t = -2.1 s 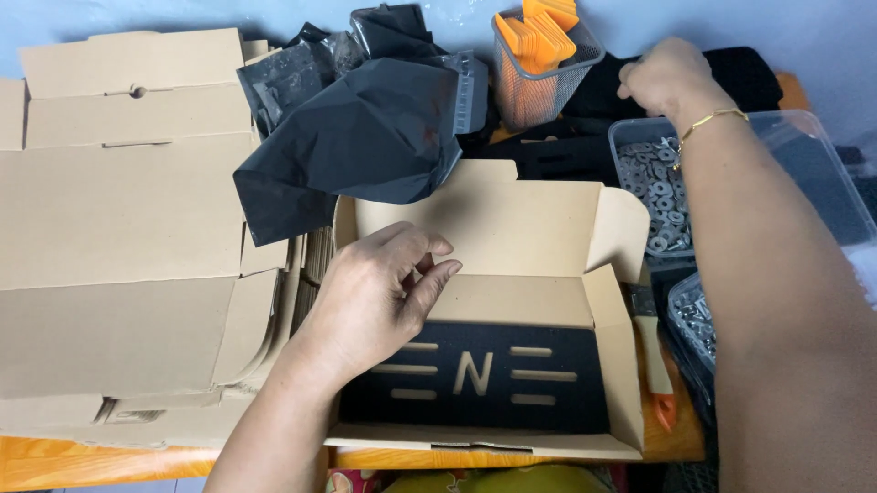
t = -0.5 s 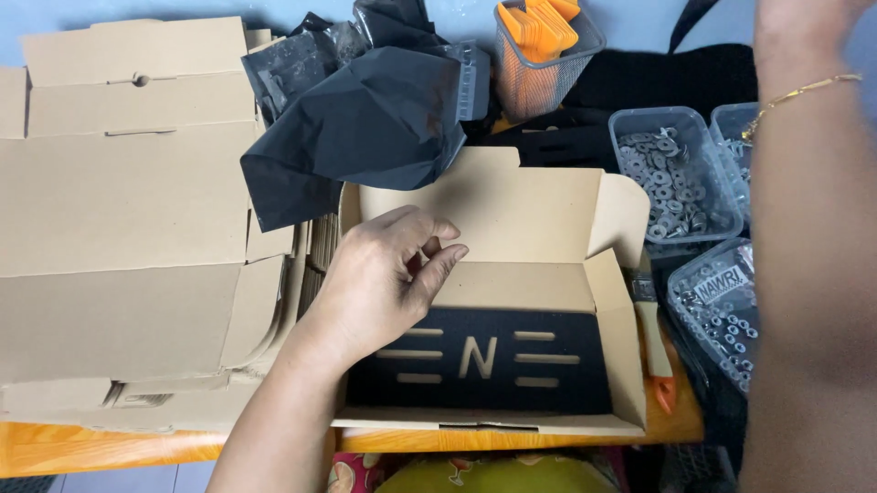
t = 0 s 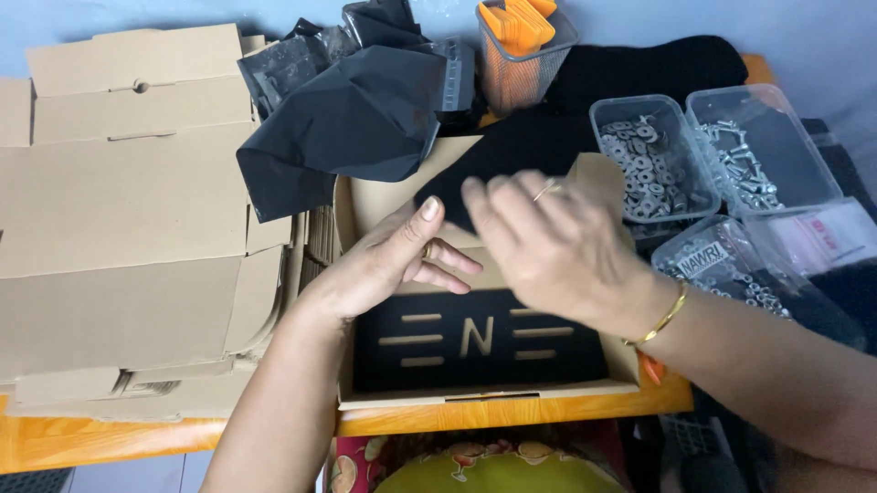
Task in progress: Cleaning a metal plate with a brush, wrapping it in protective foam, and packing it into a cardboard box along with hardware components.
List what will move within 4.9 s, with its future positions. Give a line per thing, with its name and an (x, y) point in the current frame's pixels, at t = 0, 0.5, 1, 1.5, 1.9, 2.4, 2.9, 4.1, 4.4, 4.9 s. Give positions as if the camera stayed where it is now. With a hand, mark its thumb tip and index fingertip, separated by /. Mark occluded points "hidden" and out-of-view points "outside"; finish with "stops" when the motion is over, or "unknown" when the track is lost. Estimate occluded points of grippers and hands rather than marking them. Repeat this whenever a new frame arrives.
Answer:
black foam strip: (510, 153) (526, 171) (544, 176) (545, 189) (511, 189) (533, 184) (527, 193) (540, 227) (520, 227) (496, 235)
wooden-handled paintbrush: (633, 272) (632, 266) (631, 262) (649, 255) (610, 242) (698, 162) (680, 147) (697, 193) (607, 236) (585, 228)
left hand: (438, 207)/(478, 231) (438, 228)/(460, 192) (433, 223)/(464, 193) (441, 228)/(463, 205) (438, 228)/(467, 197) (437, 232)/(472, 195) (437, 234)/(473, 201) (436, 236)/(479, 223) (417, 247)/(473, 221) (413, 232)/(459, 225)
right hand: (479, 205)/(479, 181) (598, 237)/(621, 240) (648, 309)/(657, 308) (663, 295)/(695, 294) (655, 288)/(655, 270) (720, 214)/(725, 213) (701, 174)/(714, 187) (735, 230)/(744, 214) (672, 254)/(685, 260) (652, 245)/(655, 231)

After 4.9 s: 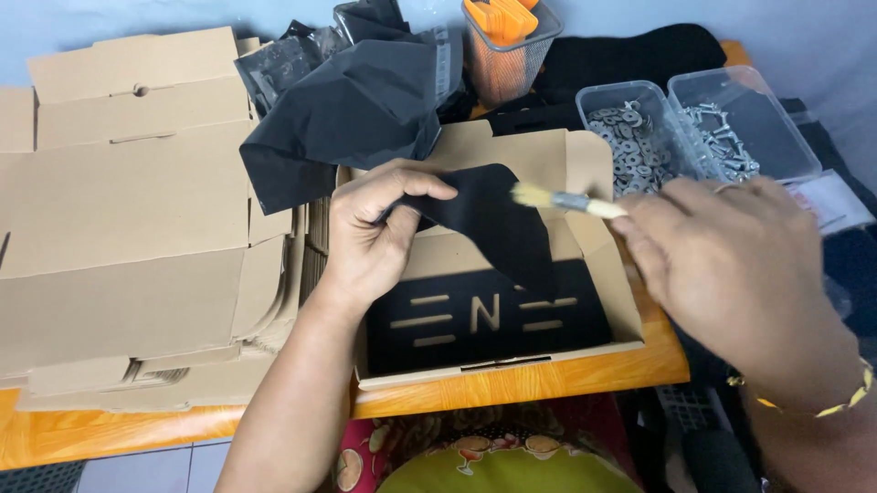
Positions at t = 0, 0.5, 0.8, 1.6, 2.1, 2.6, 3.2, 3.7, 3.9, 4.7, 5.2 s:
black foam strip: (486, 208) (479, 211) (465, 212) (452, 219) (446, 219) (341, 172) (463, 193) (467, 217) (460, 215) (448, 213) (450, 102)
wooden-handled paintbrush: (573, 203) (701, 182) (519, 267) (556, 239) (520, 248) (518, 244) (714, 124) (598, 231) (556, 252) (557, 278) (569, 247)
left hand: (407, 210)/(451, 199) (402, 198)/(431, 165) (391, 202)/(425, 172) (372, 204)/(415, 185) (368, 205)/(411, 184) (281, 155)/(276, 128) (402, 199)/(408, 154) (406, 206)/(419, 152) (397, 195)/(406, 160) (359, 165)/(353, 138) (340, 161)/(337, 145)
right hand: (637, 215)/(640, 202) (735, 248)/(750, 206) (574, 286)/(584, 272) (572, 271)/(592, 233) (566, 271)/(572, 269) (560, 267)/(566, 270) (695, 191)/(685, 167) (550, 326)/(593, 229) (517, 344)/(565, 222) (604, 297)/(611, 306) (620, 277)/(622, 262)

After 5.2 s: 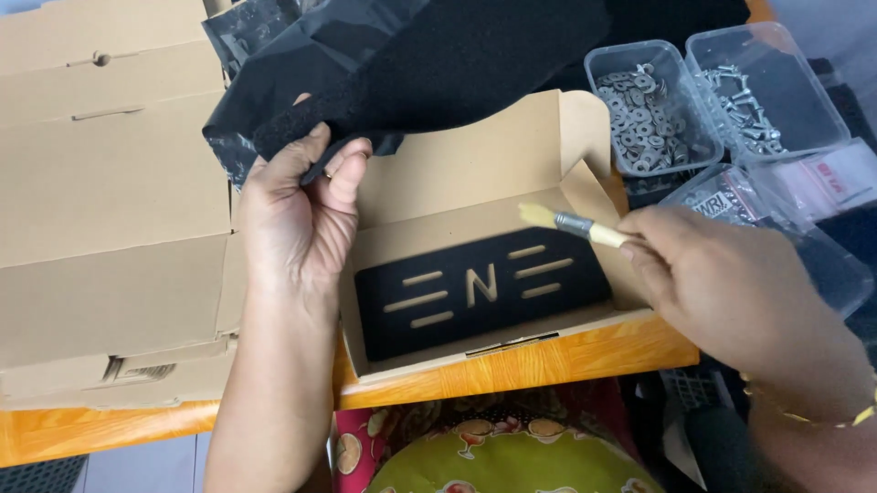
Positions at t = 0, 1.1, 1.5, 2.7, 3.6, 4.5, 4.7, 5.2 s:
black foam strip: (445, 66) (497, 203) (485, 244) (490, 271) stops
wooden-handled paintbrush: (575, 226) (630, 101) (542, 195) (532, 216) (530, 220) (533, 225) (529, 233) (558, 182)
left hand: (324, 136)/(320, 118) (381, 179)/(363, 125) (383, 219)/(392, 162) (380, 260)/(392, 247) (380, 271)/(393, 263) (442, 335)/(429, 264) (440, 335)/(430, 255) (441, 293)/(414, 265)
right hand: (630, 258)/(632, 241) (606, 174)/(623, 146) (577, 224)/(585, 170) (585, 257)/(584, 231) (585, 257)/(584, 221) (590, 246)/(582, 233) (586, 248)/(576, 232) (576, 226)/(582, 229)

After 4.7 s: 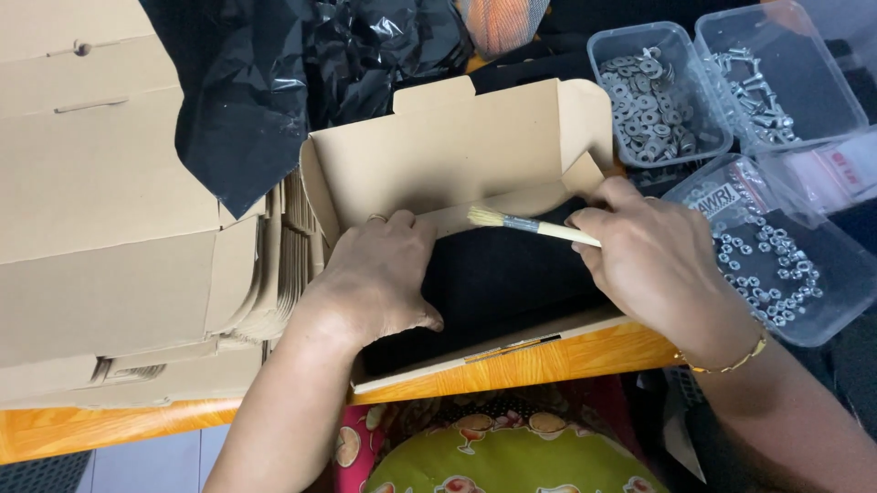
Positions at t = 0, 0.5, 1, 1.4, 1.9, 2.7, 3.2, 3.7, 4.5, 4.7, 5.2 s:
wooden-handled paintbrush: (528, 226) (558, 174) (508, 218) (508, 215) (505, 221) (505, 220) (505, 220) stops
left hand: (436, 332)/(426, 250) (436, 289)/(409, 260) (380, 272)/(399, 249) (362, 262)/(386, 259) (416, 276)/(424, 239) (406, 260)/(414, 254) (431, 271)/(421, 255) (454, 285)/(445, 243) (458, 314)/(451, 255) (457, 314)/(450, 258) (452, 325)/(448, 256)
right hand: (587, 241)/(577, 225) (577, 220)/(582, 223) (547, 246)/(550, 244) (547, 247)/(548, 241) (539, 246)/(547, 246) (537, 243)/(548, 242) (535, 243)/(545, 239) (540, 245)/(549, 241) (545, 237)/(560, 247) stops

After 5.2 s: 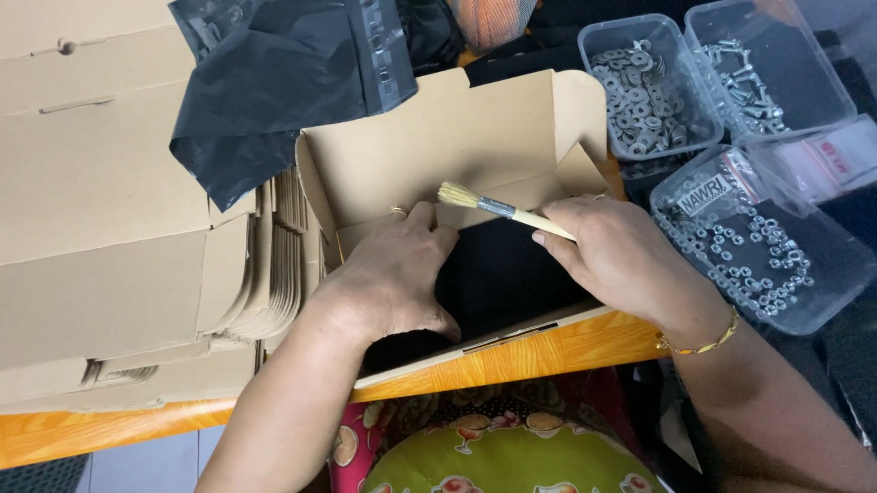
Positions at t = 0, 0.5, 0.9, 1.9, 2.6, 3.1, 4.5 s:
wooden-handled paintbrush: (502, 210) (500, 208) (501, 210) (500, 211) (500, 210) (520, 191) (604, 144)
left hand: (447, 322)/(442, 253) (446, 335)/(443, 256) (448, 328)/(445, 253) (441, 336)/(441, 272) (448, 339)/(447, 265) (446, 336)/(445, 273) (460, 346)/(453, 272)
right hand: (534, 231)/(553, 243) (536, 230)/(552, 243) (536, 232)/(548, 241) (536, 231)/(549, 241) (538, 231)/(550, 243) (546, 214)/(547, 227) (634, 194)/(634, 157)

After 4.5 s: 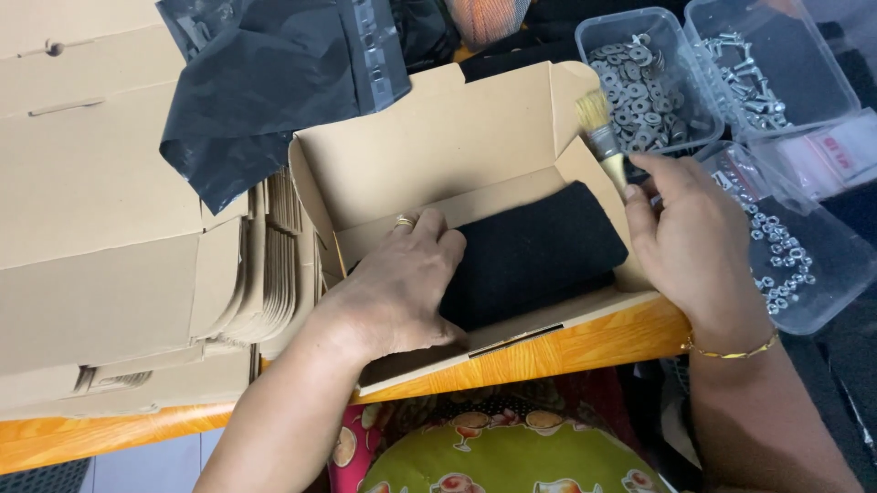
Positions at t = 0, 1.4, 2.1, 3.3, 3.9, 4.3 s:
black foam strip: (496, 266) (498, 258) (498, 266) (513, 261) (516, 256) (517, 252)
left hand: (459, 347)/(453, 271) (451, 337)/(450, 272) (450, 344)/(458, 264) (475, 331)/(467, 248) (488, 318)/(475, 235) (484, 327)/(472, 240)
right hand: (635, 191)/(636, 154) (622, 210)/(622, 189) (610, 286)/(604, 256) (654, 269)/(636, 234) (659, 240)/(640, 233) (661, 247)/(633, 235)

